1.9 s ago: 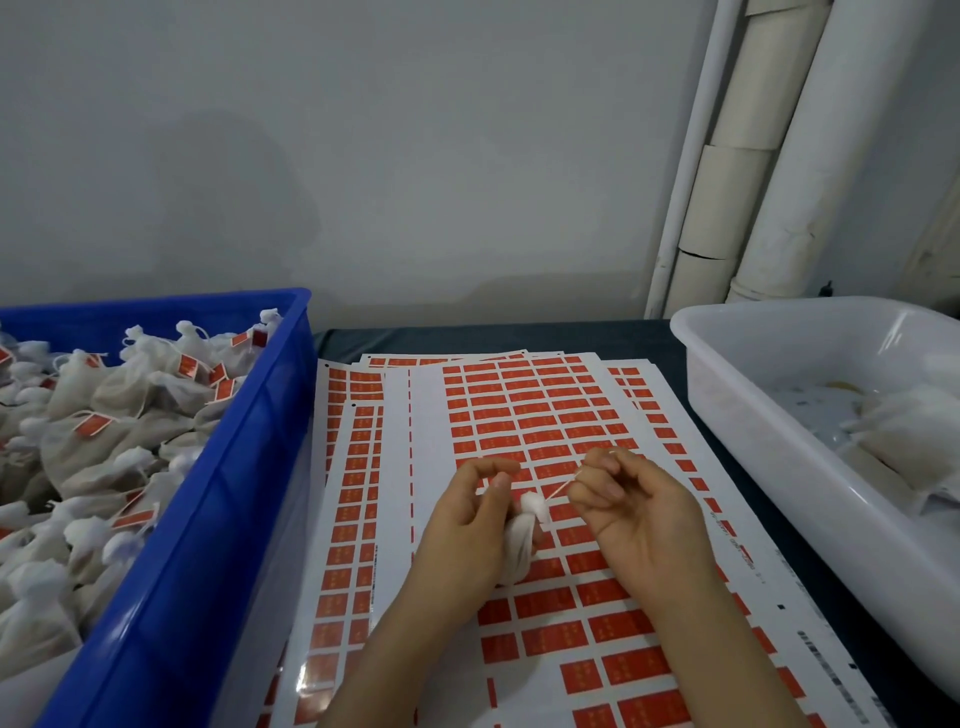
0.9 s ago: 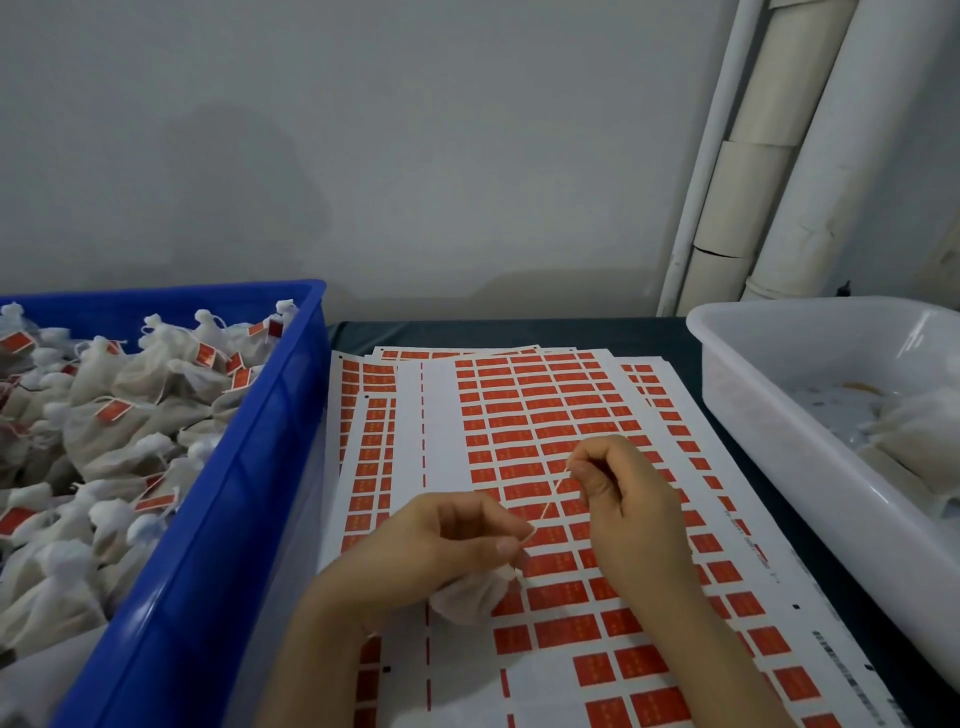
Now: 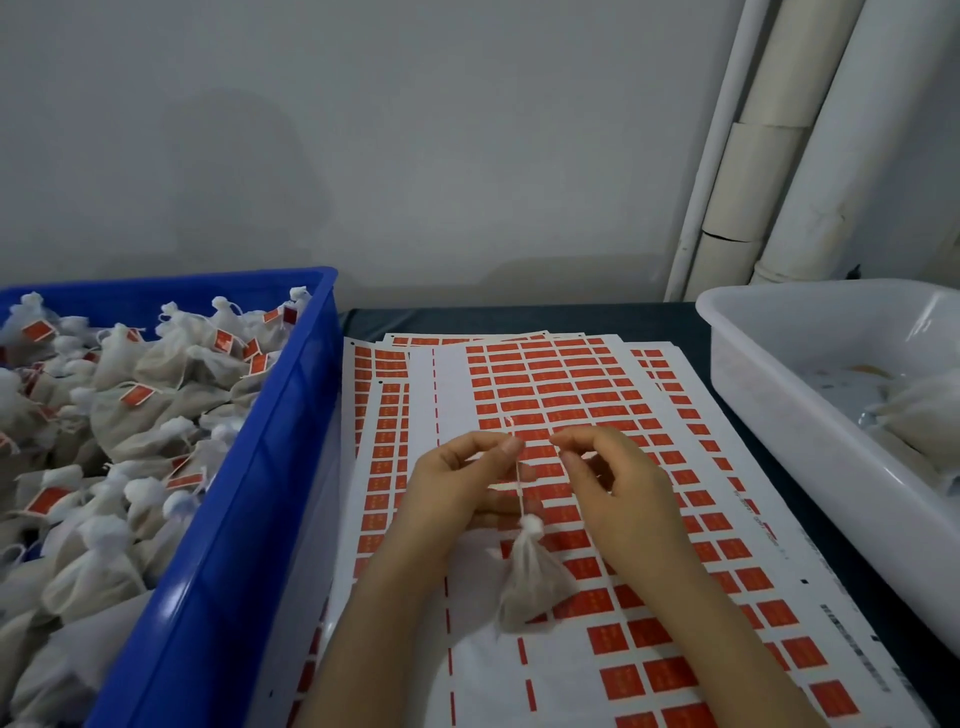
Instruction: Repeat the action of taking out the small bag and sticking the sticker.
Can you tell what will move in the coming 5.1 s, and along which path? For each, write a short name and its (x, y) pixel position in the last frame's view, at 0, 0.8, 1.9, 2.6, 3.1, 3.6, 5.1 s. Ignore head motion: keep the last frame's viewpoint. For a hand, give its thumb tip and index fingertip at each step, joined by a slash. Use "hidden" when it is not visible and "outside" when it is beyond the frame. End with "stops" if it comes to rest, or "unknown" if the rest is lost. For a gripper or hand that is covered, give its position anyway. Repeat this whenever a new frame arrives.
small white drawstring bag: (533, 578) (514, 519) (499, 528) (514, 532) (513, 534) stops
red label sticker: (543, 616) (543, 616) (543, 616) (540, 623) hidden hidden (580, 615)
left hand: (519, 438)/(527, 444) (483, 416)/(487, 412) (478, 411)/(492, 412) (489, 420)/(505, 414) (492, 422)/(508, 417) (493, 422)/(506, 417) (499, 424)/(515, 421)
right hand: (555, 450)/(549, 431) (500, 638)/(514, 559) (493, 662)/(516, 543) (508, 685)/(514, 642) (509, 613)/(511, 612) (515, 627)/(525, 650) (573, 592)/(567, 619)

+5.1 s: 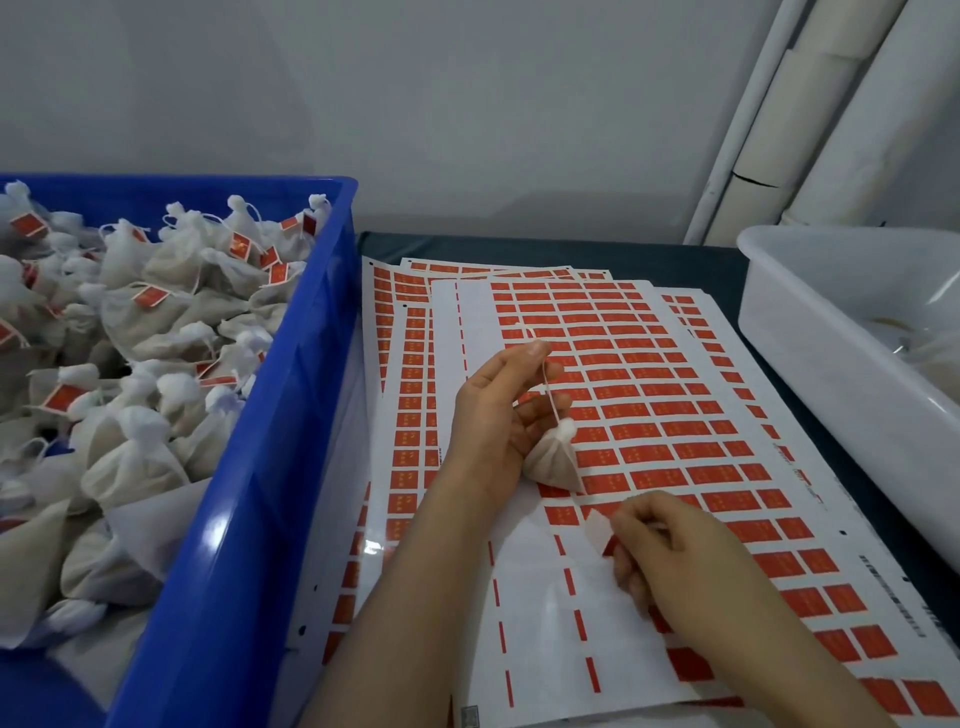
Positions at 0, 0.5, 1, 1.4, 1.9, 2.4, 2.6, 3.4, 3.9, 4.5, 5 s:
small white drawstring bag: (554, 458) (562, 478) (571, 475) (574, 463) (572, 466) (578, 462) (578, 462) (563, 459) (557, 454) (557, 444) (566, 444)
red label sticker: (602, 533) (713, 400) (633, 329) (617, 335) (580, 353) (576, 356) (579, 354) (583, 357) (576, 361) (581, 350) (608, 375)
left hand: (543, 343)/(555, 343) (578, 348)/(591, 351) (578, 344)/(587, 346) (569, 342)/(577, 334) (562, 338)/(571, 339) (568, 341)/(580, 337) (571, 338)/(583, 335) (587, 361)/(584, 322) (589, 354)/(549, 325) (582, 367)/(586, 337) (608, 364)/(612, 351)
right hand: (608, 507)/(601, 531) (747, 383)/(719, 394) (627, 320)/(626, 306) (614, 335)/(611, 275) (596, 344)/(611, 286) (592, 346)/(603, 297) (590, 346)/(603, 299) (583, 343)/(584, 345) (584, 344)/(590, 356) (585, 343)/(585, 363) (607, 340)/(600, 358)

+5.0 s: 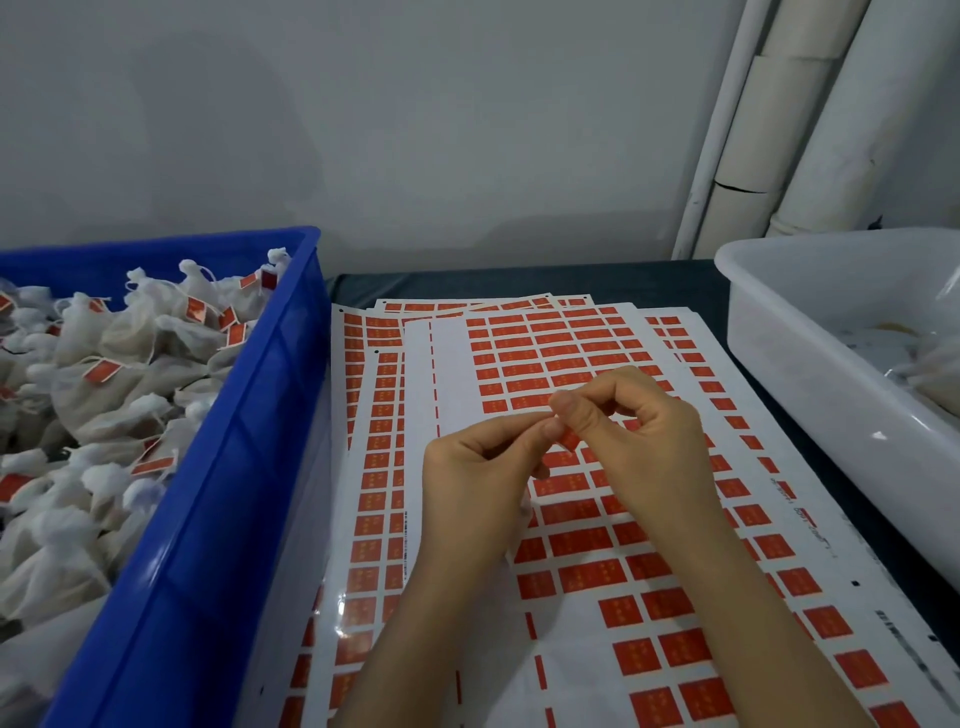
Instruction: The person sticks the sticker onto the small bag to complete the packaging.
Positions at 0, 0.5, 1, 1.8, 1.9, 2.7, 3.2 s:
small white drawstring bag: (525, 513) (519, 532) (502, 527) (503, 529) (505, 530) (505, 526) (513, 533)
red label sticker: (567, 432) (578, 438) (527, 403) (531, 403) (529, 402) (524, 405) (525, 431)
left hand: (566, 420)/(568, 405) (571, 428)/(580, 425) (508, 391)/(523, 400) (515, 387)/(534, 403) (510, 388)/(533, 407) (507, 394)/(510, 391) (513, 416)/(525, 425)
right hand: (560, 396)/(559, 411) (584, 374)/(565, 376) (520, 429)/(524, 391) (533, 417)/(536, 405) (537, 416)/(537, 407) (533, 406)/(529, 407) (528, 409)/(526, 419)

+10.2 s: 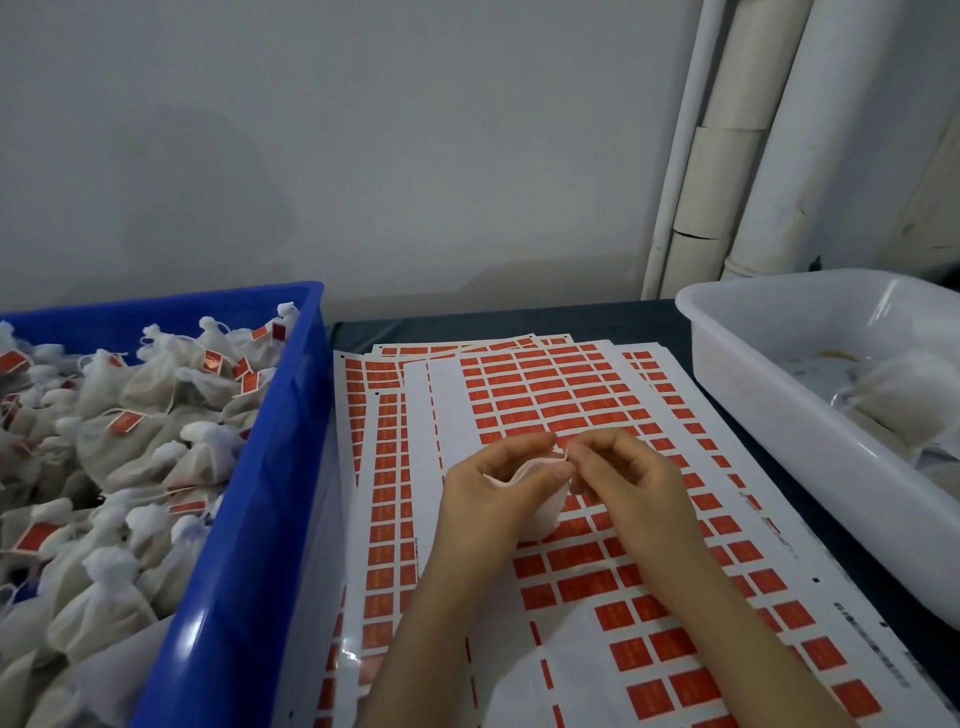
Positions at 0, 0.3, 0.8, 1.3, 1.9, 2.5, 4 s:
small white drawstring bag: (540, 497) (540, 498) (535, 498) (529, 499) (530, 489) (514, 473) (524, 483)
left hand: (566, 454)/(558, 438) (561, 452)/(562, 453) (550, 450)/(552, 446) (557, 458)/(555, 462) (539, 469)/(569, 475) (537, 470)/(518, 432) (531, 447)/(547, 457)
right hand: (570, 444)/(567, 447) (573, 448)/(574, 446) (556, 462)/(555, 449) (592, 439)/(581, 462) (600, 440)/(579, 461) (529, 511)/(536, 519) (528, 505)/(527, 490)

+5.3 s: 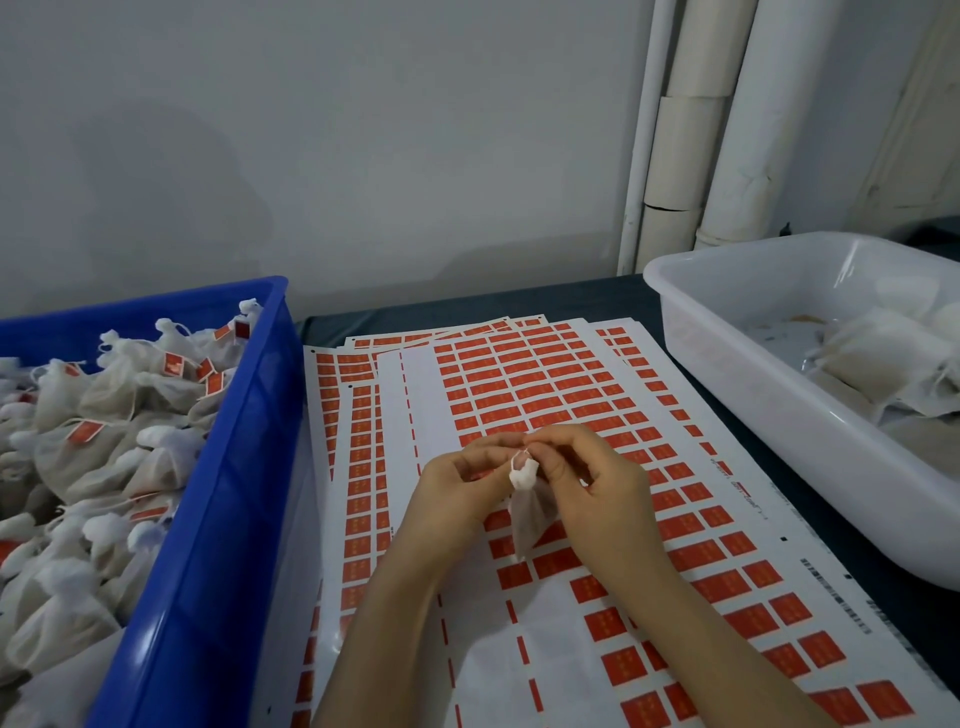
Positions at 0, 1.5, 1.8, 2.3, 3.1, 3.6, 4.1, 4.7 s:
small white drawstring bag: (528, 507) (520, 522) (526, 518) (521, 525) (509, 535) (458, 483) (484, 496) (486, 502)
left hand: (533, 450)/(547, 459) (495, 417)/(541, 443) (514, 440)/(541, 442) (526, 450)/(550, 468) (517, 454)/(533, 469) (451, 406)/(460, 413) (482, 416)/(489, 425) (483, 423)/(494, 435)
right hand: (526, 450)/(521, 436) (560, 427)/(542, 439) (599, 419)/(601, 427) (603, 411)/(607, 420) (549, 416)/(541, 401) (470, 597)/(490, 512) (494, 603)/(494, 542) (498, 593)/(491, 551)

